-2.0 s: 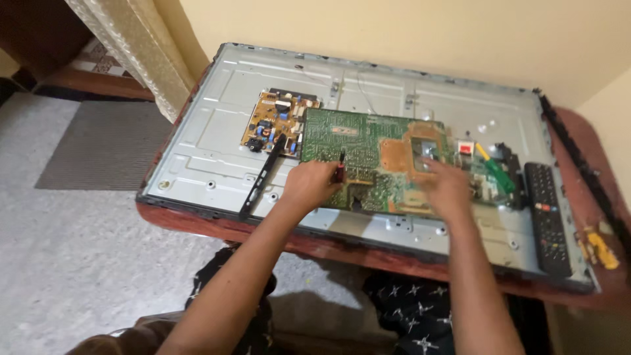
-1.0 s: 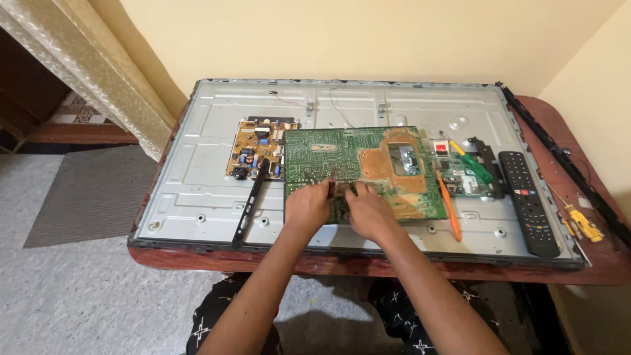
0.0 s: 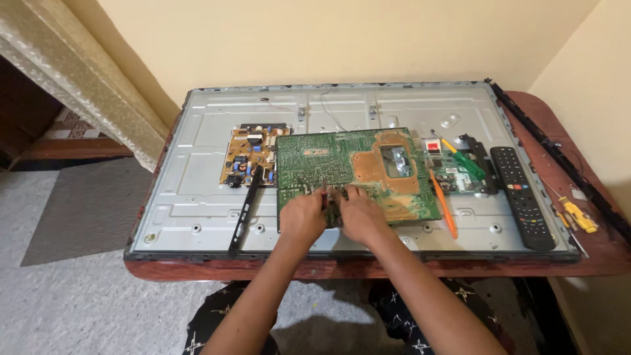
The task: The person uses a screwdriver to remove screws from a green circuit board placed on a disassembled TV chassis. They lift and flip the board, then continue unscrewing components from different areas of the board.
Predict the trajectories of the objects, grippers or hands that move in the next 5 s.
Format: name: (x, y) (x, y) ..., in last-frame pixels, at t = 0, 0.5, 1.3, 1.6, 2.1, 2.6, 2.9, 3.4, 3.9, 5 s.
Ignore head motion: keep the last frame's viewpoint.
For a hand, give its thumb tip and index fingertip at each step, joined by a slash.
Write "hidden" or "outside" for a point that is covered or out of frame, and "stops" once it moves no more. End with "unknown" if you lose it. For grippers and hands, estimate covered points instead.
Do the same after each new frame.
left hand: (322, 204)/(320, 198) (321, 206)/(321, 194) (318, 206)/(326, 189) (322, 207)/(318, 193) (323, 202)/(318, 190) (320, 199)/(323, 188) (319, 199)/(323, 186) (322, 199)/(323, 186) (318, 199)/(325, 183) (316, 198)/(320, 185)

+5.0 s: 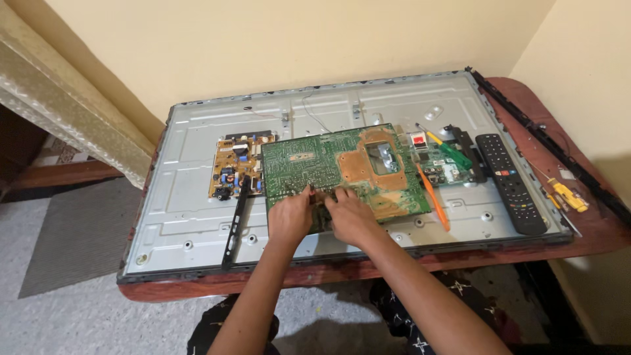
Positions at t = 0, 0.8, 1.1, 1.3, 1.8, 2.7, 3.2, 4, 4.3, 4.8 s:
small red-handled screwdriver: (312, 194) (315, 197) (309, 200) (305, 197) (289, 188) (281, 187) (282, 188) (286, 189) (287, 191) (301, 188)
orange toothbrush: (433, 196) (433, 196) (433, 196) (433, 196) (433, 196) (361, 223) (348, 205) (352, 200) (363, 219) (446, 167)
left hand: (306, 204)/(309, 190) (311, 205)/(313, 193) (306, 207)/(306, 201) (310, 205)/(303, 200) (298, 197)/(291, 192) (290, 198)/(282, 194) (292, 200)/(284, 195) (294, 201)/(289, 196) (296, 202)/(290, 198) (307, 204)/(298, 193)
right hand: (336, 224)/(325, 194) (339, 222)/(326, 195) (333, 228)/(323, 196) (332, 222)/(326, 185) (437, 206)/(447, 186) (370, 224)/(361, 214) (360, 218)/(345, 209) (374, 211)/(365, 203) (386, 218)/(377, 211) (455, 179)/(456, 166)

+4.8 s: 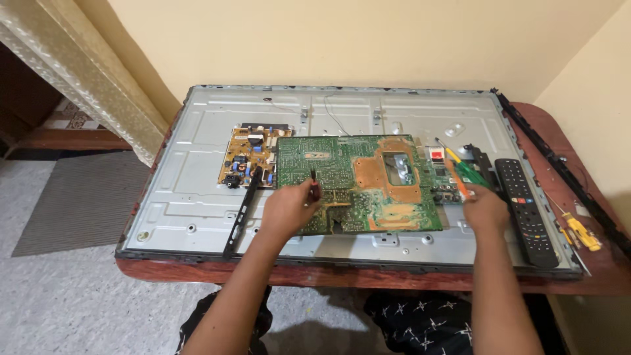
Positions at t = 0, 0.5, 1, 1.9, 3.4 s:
small red-handled screwdriver: (314, 187) (328, 198) stops
orange toothbrush: (460, 185) (463, 201) stops
left hand: (318, 204)/(311, 192) (327, 208)/(325, 199) (323, 204)/(326, 190) (326, 211)/(328, 200) (323, 207)/(327, 193)
right hand: (468, 198)/(470, 185) (350, 212)/(359, 186) (333, 235)/(343, 193) stops

